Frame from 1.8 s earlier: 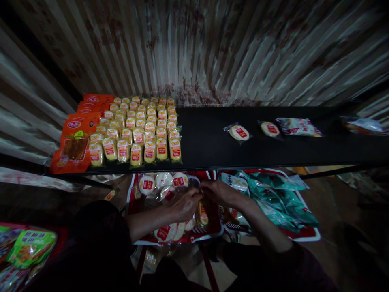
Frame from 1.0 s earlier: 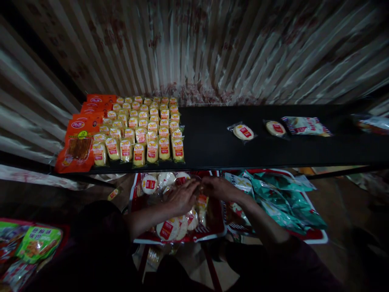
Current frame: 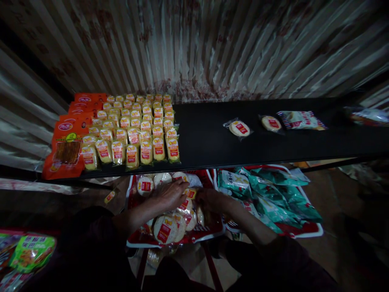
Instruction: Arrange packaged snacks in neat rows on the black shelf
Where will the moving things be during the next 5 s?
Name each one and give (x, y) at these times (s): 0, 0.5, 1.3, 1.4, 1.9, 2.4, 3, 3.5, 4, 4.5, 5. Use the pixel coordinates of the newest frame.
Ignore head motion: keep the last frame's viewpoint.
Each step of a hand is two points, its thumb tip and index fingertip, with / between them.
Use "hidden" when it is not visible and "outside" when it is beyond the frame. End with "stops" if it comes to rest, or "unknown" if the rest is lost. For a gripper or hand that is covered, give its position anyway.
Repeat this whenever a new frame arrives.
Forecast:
small yellow wrapped cake with red label: (190, 194) (186, 196) (176, 190) (174, 190) (155, 204) (146, 210) (147, 205) (118, 190) (110, 185) (95, 184) (85, 187)
left hand: (185, 195)/(190, 187) (184, 193)/(189, 187) (177, 182)/(181, 179) (176, 183)/(181, 180) (169, 182)/(173, 183) (165, 174)/(167, 179) (167, 181)/(169, 177) (147, 168)/(147, 165) (139, 168)/(140, 170) (138, 173)/(141, 168) (129, 172)/(136, 171)
right hand: (205, 205)/(196, 206) (202, 188)/(198, 191) (181, 192)/(175, 185) (178, 193)/(173, 187) (166, 193)/(166, 186) (166, 196)/(168, 182) (166, 195)/(172, 178) (153, 190)/(163, 169) (145, 184)/(154, 167) (141, 187)/(145, 171) (137, 189)/(139, 175)

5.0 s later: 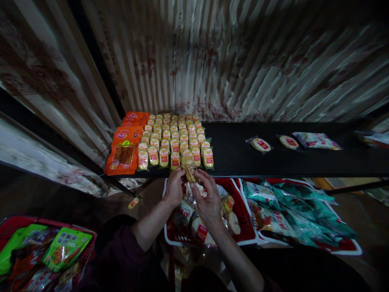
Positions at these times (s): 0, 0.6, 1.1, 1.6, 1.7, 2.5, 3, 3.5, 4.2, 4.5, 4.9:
small yellow wrapped cake with red label: (190, 170) (191, 170) (185, 163) (174, 162) (171, 163) (163, 160) stops
left hand: (186, 171)/(189, 171) (185, 168)/(190, 170) (187, 167)/(182, 165) (169, 162)/(170, 163) (165, 163)/(167, 162) (158, 164)/(159, 163) (159, 164)/(159, 160) (160, 165)/(161, 161) (162, 166)/(163, 160) (164, 165)/(166, 160) (164, 165)/(167, 162)
right hand: (194, 184)/(194, 174) (195, 185)/(195, 177) (188, 180)/(190, 167) (173, 172)/(173, 164) (171, 170)/(171, 162) (168, 175)/(163, 164) (166, 173)/(164, 162) (168, 179)/(166, 166) (171, 177)/(169, 161) stops

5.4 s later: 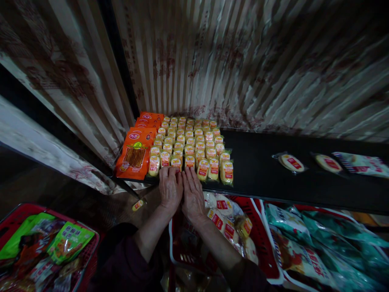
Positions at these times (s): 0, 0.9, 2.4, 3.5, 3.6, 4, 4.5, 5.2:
small yellow wrapped cake with red label: (244, 226) (244, 226) hidden (245, 220) (239, 217) (221, 200) (208, 184) (208, 179)
left hand: (177, 174)/(180, 172) (178, 176)/(181, 174) (243, 235)/(250, 230) (233, 232)/(239, 220) (228, 227)/(234, 214) (215, 207)/(216, 193) (202, 189)/(202, 181) (204, 185)/(205, 180)
right hand: (185, 187)/(183, 171) (185, 198)/(183, 180) (235, 234)/(240, 218) (244, 233)/(250, 217) (240, 230)/(246, 214) (223, 213)/(228, 196) (209, 196)/(216, 182) (220, 191)/(220, 176)

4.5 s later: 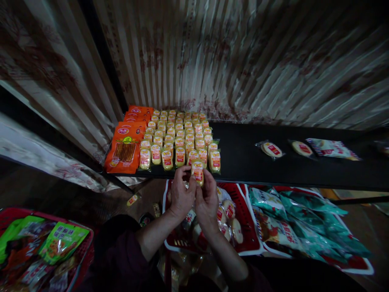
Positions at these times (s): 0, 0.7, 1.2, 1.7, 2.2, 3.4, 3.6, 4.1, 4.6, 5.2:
small yellow wrapped cake with red label: (198, 173) (197, 168) (198, 165) (194, 165) (194, 165) (198, 166) (198, 166) (190, 163) (183, 163) (180, 159)
left hand: (192, 177)/(191, 170) (193, 173)/(194, 168) (201, 174)/(196, 167) (194, 173)/(193, 168) (193, 171)/(193, 166) (198, 176)/(193, 170) (198, 175)/(194, 168) (185, 176)/(189, 169) (180, 180)/(184, 167) (180, 174)/(183, 164)
right hand: (198, 183)/(205, 170) (207, 178)/(208, 164) (209, 180)/(208, 163) (211, 180)/(207, 164) (206, 181)/(200, 170) (202, 183)/(203, 170) (202, 181)/(202, 169) (191, 172)/(191, 164) (187, 172)/(186, 162) (189, 172)/(185, 165)

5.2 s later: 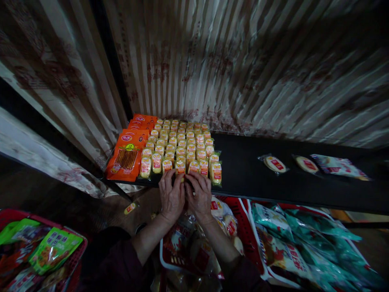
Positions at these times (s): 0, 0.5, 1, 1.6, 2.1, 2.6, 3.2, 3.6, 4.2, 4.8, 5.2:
left hand: (180, 184)/(183, 174) (182, 185)/(187, 171) (179, 183)/(182, 167) (183, 177)/(184, 162) (187, 176)/(187, 161) (187, 175)/(188, 160) (189, 178)/(188, 162) (184, 178)/(185, 162) (149, 177)/(144, 162) (155, 170)/(146, 158) (159, 169)/(148, 157)
right hand: (189, 184)/(185, 176) (205, 175)/(215, 162) (194, 172)/(211, 157) (194, 169)/(207, 154) (194, 168)/(203, 155) (193, 167)/(201, 155) (197, 169)/(209, 155) (197, 171)/(209, 157) (169, 176)/(169, 160) (170, 173)/(171, 159) (168, 173)/(170, 158)

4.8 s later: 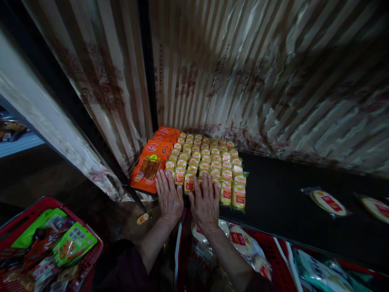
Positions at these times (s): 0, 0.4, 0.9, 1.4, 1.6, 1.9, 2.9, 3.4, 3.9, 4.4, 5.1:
left hand: (177, 186)/(169, 172) (181, 185)/(172, 171) (181, 185)/(175, 171) (180, 183)/(171, 169) (178, 183)/(170, 169) (174, 183)/(167, 168) (174, 166)/(169, 156) stops
right hand: (192, 192)/(194, 177) (190, 191)/(194, 176) (190, 189)/(194, 175) (190, 192)/(192, 177) (192, 194)/(192, 179) (191, 189)/(190, 174) (171, 145)/(168, 143) (168, 144)/(166, 146) (169, 145)/(167, 146) (170, 144)/(169, 145) (171, 143)/(168, 141)

